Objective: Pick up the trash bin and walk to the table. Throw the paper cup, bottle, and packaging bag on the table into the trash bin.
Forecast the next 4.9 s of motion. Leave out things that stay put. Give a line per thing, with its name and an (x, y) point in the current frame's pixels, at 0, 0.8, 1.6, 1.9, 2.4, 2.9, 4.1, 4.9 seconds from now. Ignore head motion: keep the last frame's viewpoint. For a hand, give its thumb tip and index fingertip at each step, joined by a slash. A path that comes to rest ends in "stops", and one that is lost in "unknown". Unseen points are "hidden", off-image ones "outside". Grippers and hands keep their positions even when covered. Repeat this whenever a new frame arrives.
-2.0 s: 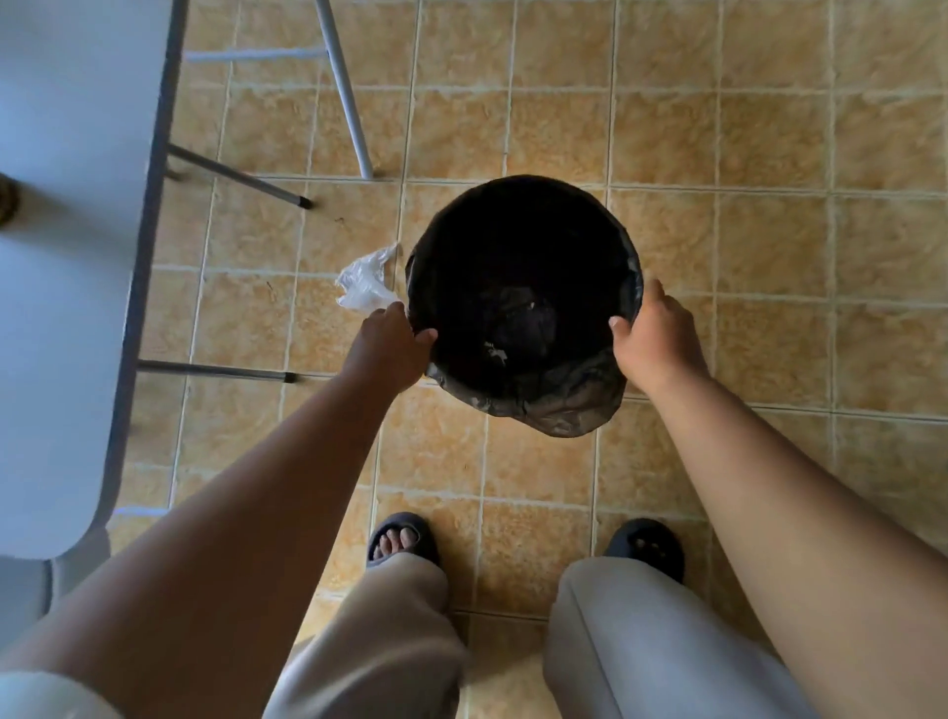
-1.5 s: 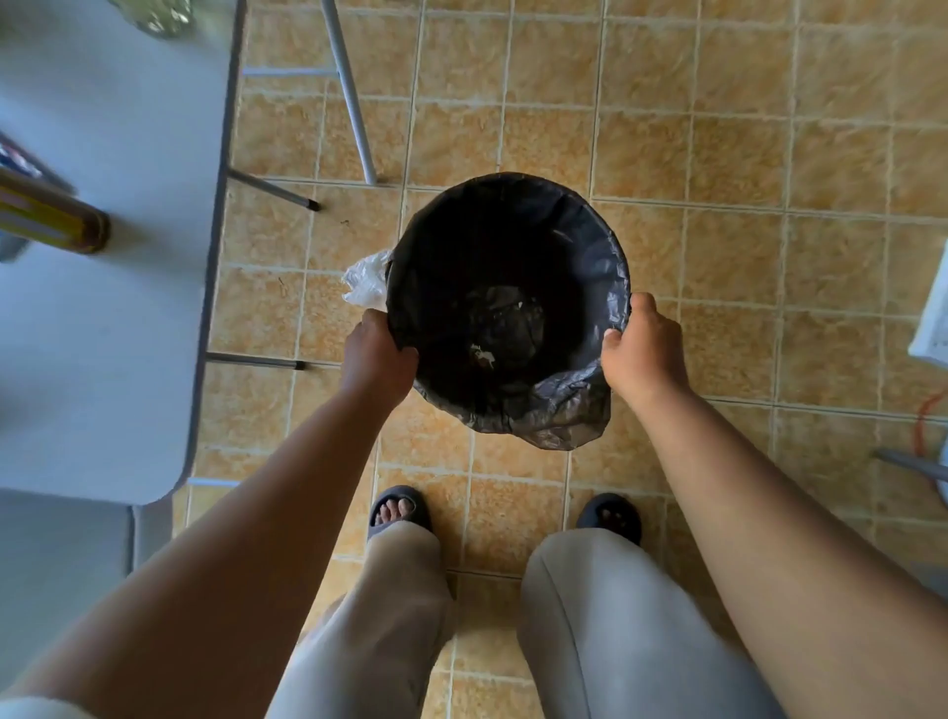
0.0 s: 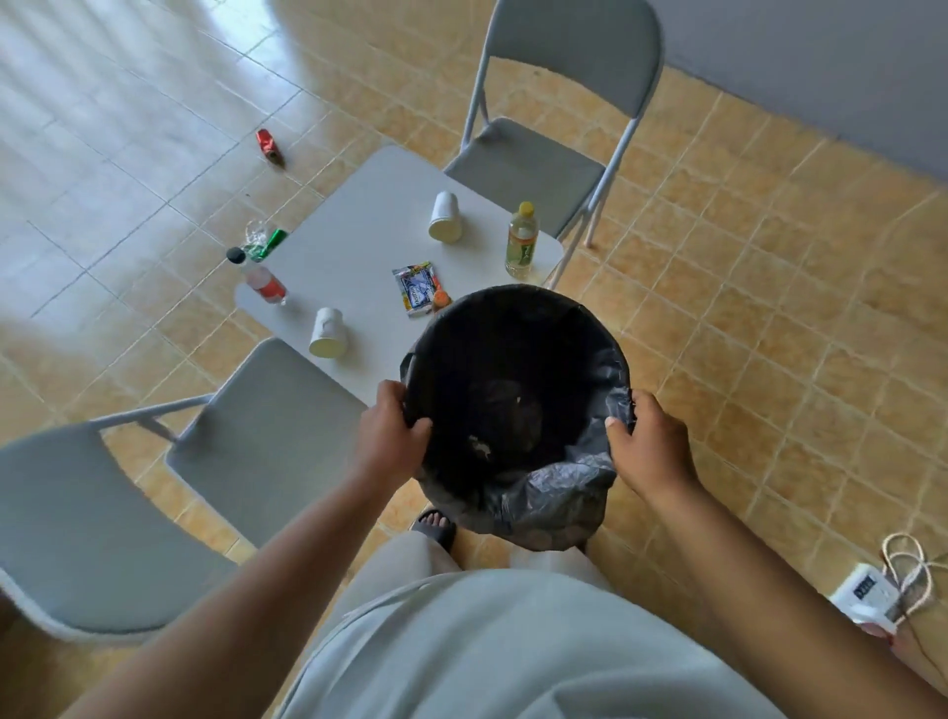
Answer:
trash bin with black liner: (517, 415) (430, 423) (386, 366) (389, 364) (390, 354) stops
white paper cup: (329, 332) (329, 332) (329, 332) (329, 332) (329, 332) (329, 332) (264, 292) (400, 387)
left hand: (418, 423)/(408, 399) (373, 502)/(350, 490) (384, 450)/(358, 452) (396, 446)/(371, 456) (369, 395)/(306, 416) (358, 390)/(295, 404) (352, 387)/(295, 403) (337, 387)/(296, 403)
right hand: (615, 418)/(623, 393) (508, 356)/(493, 344) (413, 283)/(398, 282) (406, 284)/(385, 283) (404, 286)/(364, 276) (306, 279)/(297, 274) (279, 296)/(254, 268) (394, 379)/(360, 343)

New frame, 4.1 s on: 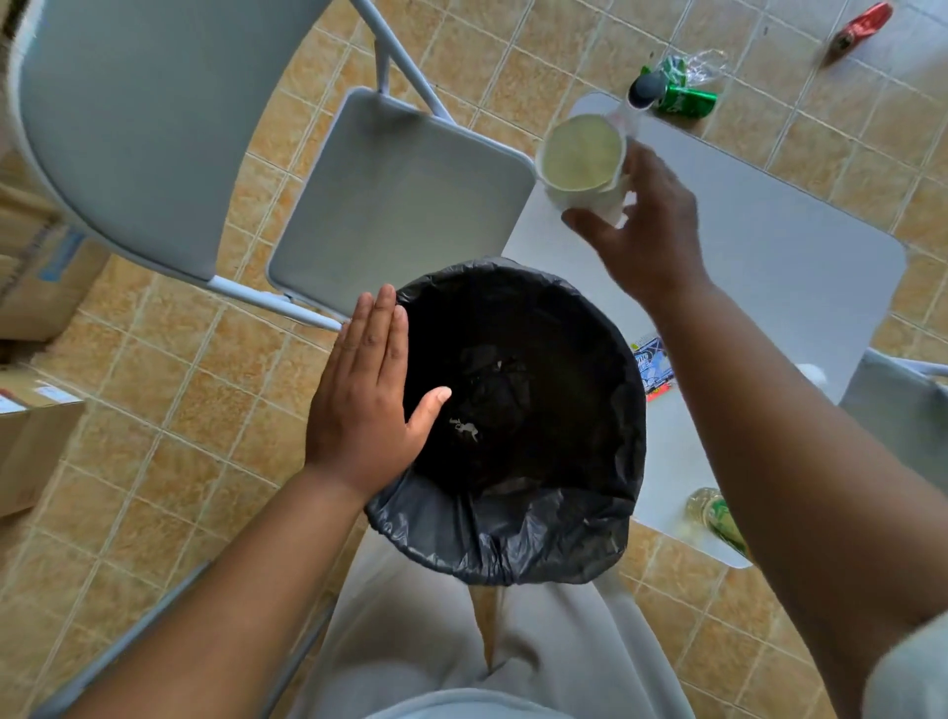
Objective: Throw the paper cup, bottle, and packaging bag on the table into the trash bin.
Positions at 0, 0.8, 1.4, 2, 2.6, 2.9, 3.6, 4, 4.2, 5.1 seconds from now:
white paper cup: (584, 168) (481, 404) (510, 392) stops
clear bottle with red label: (635, 107) (635, 107) (635, 107) (602, 154) (607, 292) (488, 385) (476, 412) stops
brown bottle with yellow label: (627, 427) (627, 427) (627, 427) (627, 427) (627, 427) (627, 427) (627, 427) (627, 427) (627, 427) (757, 396)
left hand: (439, 380)/(393, 305) (427, 367)/(394, 305) (440, 350)/(409, 286) stops
right hand: (571, 213)/(617, 149) (467, 435)/(520, 360) (626, 96)/(632, 77) (640, 149)/(627, 116) (700, 227)/(772, 218) (485, 359)/(504, 337) (517, 369)/(519, 339) (728, 409)/(712, 372) (659, 465)/(646, 410) (841, 401)/(863, 361)

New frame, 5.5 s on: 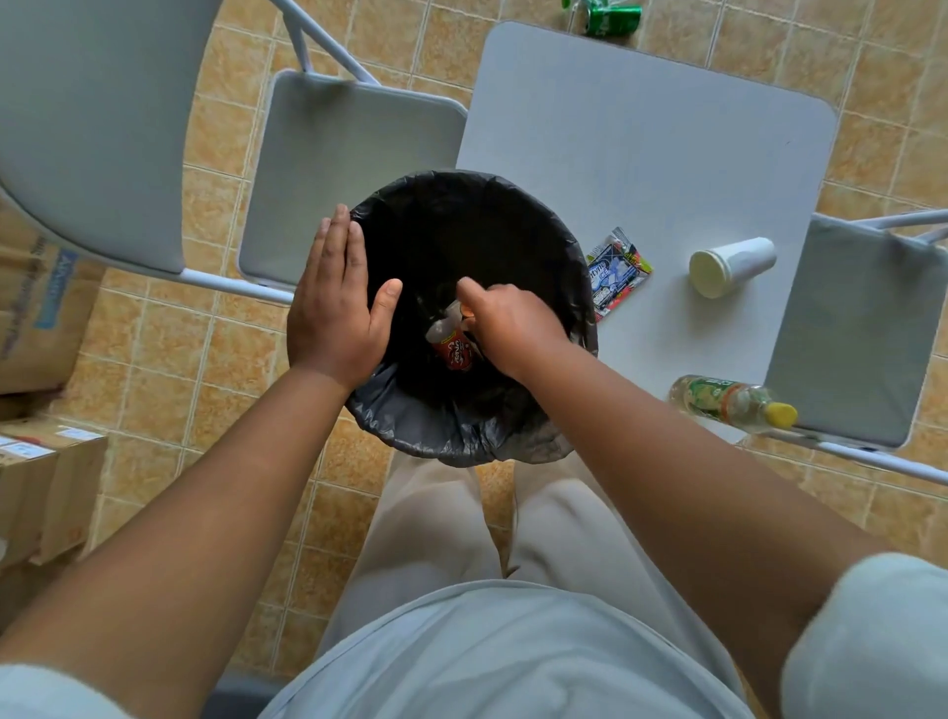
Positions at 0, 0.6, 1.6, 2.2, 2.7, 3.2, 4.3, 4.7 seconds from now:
trash bin with black liner: (467, 316) (471, 319) (531, 268) (523, 265) (524, 265) (558, 272) (632, 266) (634, 266)
brown bottle with yellow label: (468, 316) (613, 271) stops
colorful packaging bag: (616, 271) (616, 271) (616, 271) (628, 251) (627, 252) (598, 238) (616, 276) (616, 276)
left hand: (390, 276)/(348, 220) (396, 281)/(351, 223) (488, 265)/(426, 188) (484, 271)/(426, 197) (488, 269)/(425, 196) (525, 274)/(468, 202) (599, 260)/(544, 188) (598, 259)/(544, 186)
right hand: (485, 321)/(470, 295) (541, 309)/(560, 244) (678, 229)/(697, 196) (616, 294)/(631, 265) (648, 283)/(642, 264) (647, 295)/(645, 244) (730, 272)/(753, 244) (760, 275)/(770, 243)

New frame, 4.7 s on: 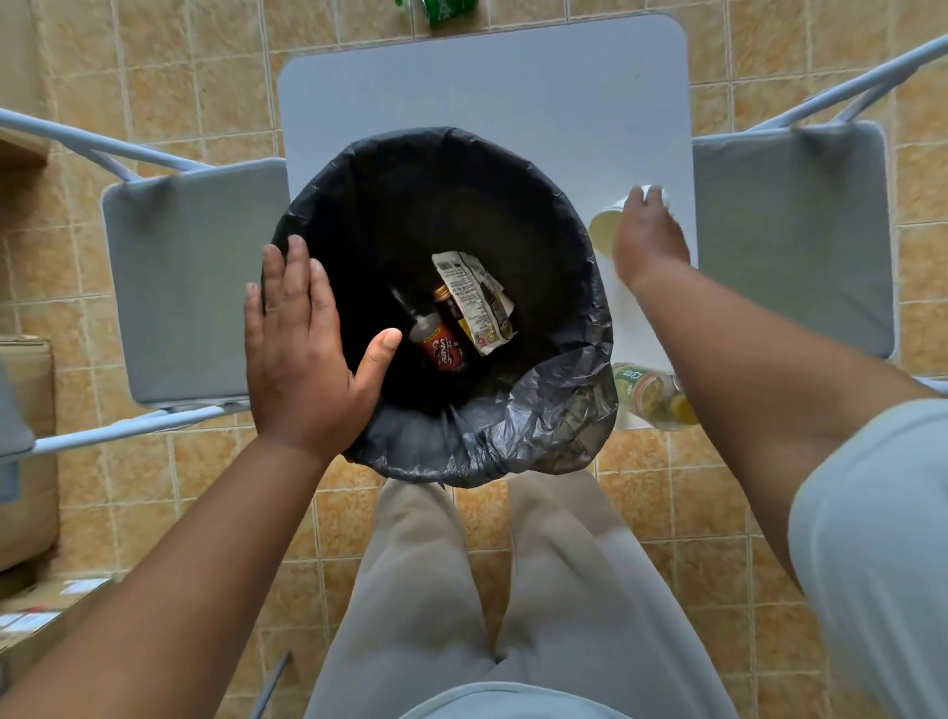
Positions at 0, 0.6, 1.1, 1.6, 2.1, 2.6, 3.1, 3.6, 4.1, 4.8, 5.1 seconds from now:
trash bin with black liner: (444, 307) (446, 308) (446, 302) (450, 302) (450, 299) (452, 300) (443, 301) (437, 302) (440, 306) (456, 359) (519, 561)
white paper cup: (622, 222) (594, 206) (454, 362) stops
green tea bottle with yellow cap: (652, 394) (652, 394) (652, 394) (652, 394) (662, 406) (803, 265) (503, 342) (618, 493) stops
left hand: (387, 321)/(305, 257) (384, 318)/(309, 257) (384, 317)/(310, 258) (383, 317)/(309, 258) (382, 317)/(306, 255) (381, 316)/(308, 256) (378, 315)/(310, 257) (377, 316)/(310, 256) (377, 318)/(314, 257) (292, 364)/(288, 264) (367, 534)/(407, 458)
right hand: (642, 237)/(645, 197) (675, 179)/(682, 147) (517, 302)/(522, 255) (515, 311)/(518, 255) (649, 425)/(669, 375) (822, 281)/(942, 213) (510, 305)/(526, 226) (502, 303)/(557, 212) (550, 289)/(613, 216) (567, 472)/(624, 406) (595, 702)/(672, 677)

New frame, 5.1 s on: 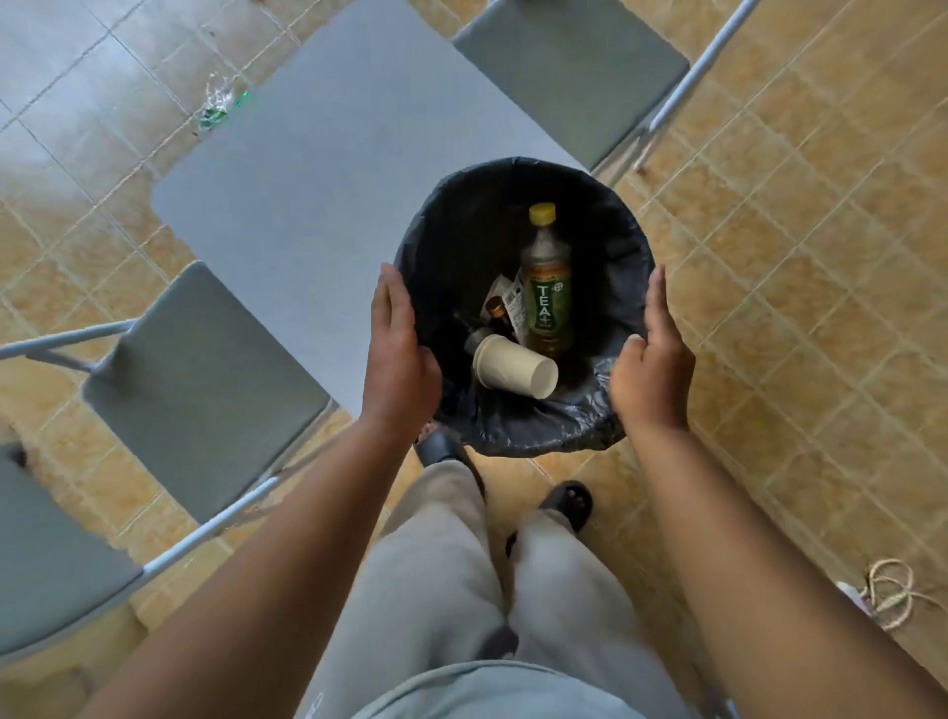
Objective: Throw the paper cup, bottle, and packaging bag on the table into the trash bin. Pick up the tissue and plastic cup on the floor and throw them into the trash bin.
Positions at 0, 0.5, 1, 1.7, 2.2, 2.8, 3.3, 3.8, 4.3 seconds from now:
trash bin with black liner: (524, 307) (617, 437) (605, 369) (613, 342) stops
clear plastic cup: hidden hidden hidden (503, 359) (503, 359) (503, 359) (503, 359) (502, 353) (558, 290)
left hand: (404, 355)/(383, 269) (529, 433)/(537, 373) (547, 353)/(555, 317) (568, 311)/(581, 276) (582, 313)/(581, 275) (583, 311)/(580, 276) (534, 304)/(524, 296) (505, 334)/(498, 333) (550, 256)/(547, 251)
right hand: (646, 343)/(663, 265) (688, 483)/(712, 441) (653, 403)/(674, 375) (661, 355)/(687, 335) (656, 346)/(687, 332) (655, 346)/(682, 329) (654, 346)/(683, 330) (654, 348)/(683, 329) (572, 376)/(587, 348)

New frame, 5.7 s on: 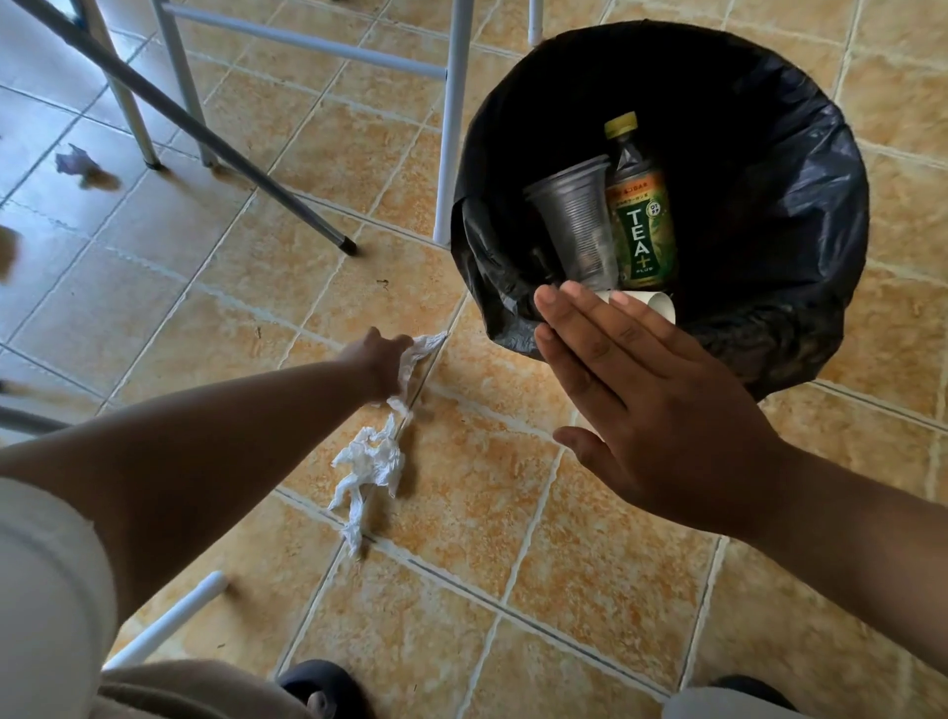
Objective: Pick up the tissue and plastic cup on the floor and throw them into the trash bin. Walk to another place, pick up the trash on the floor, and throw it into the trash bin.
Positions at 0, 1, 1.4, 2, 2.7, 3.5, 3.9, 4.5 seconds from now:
trash bin with black liner: (659, 208) (659, 208) (659, 208) (659, 208) (659, 208) (659, 208) (659, 213) (699, 233)
crumpled white tissue: (413, 363) (585, 213) (596, 251) stops
twisted white tissue: (367, 471) (367, 471) (367, 471) (375, 485) (444, 31) (693, 289) stops
left hand: (394, 385)/(408, 336) (570, 204)/(562, 187) (451, 139)/(445, 159) (367, 477)/(398, 412) (415, 39)/(419, 2) (549, 140)/(547, 95) (510, 164)/(493, 102) (493, 233)/(516, 140)
right hand: (553, 411)/(553, 307) (555, 406)/(548, 311) (556, 407)/(549, 311) (555, 405)/(547, 308) (555, 406)/(545, 310) (556, 416)/(544, 318) (786, 178)/(842, 110) (881, 273)/(918, 144)

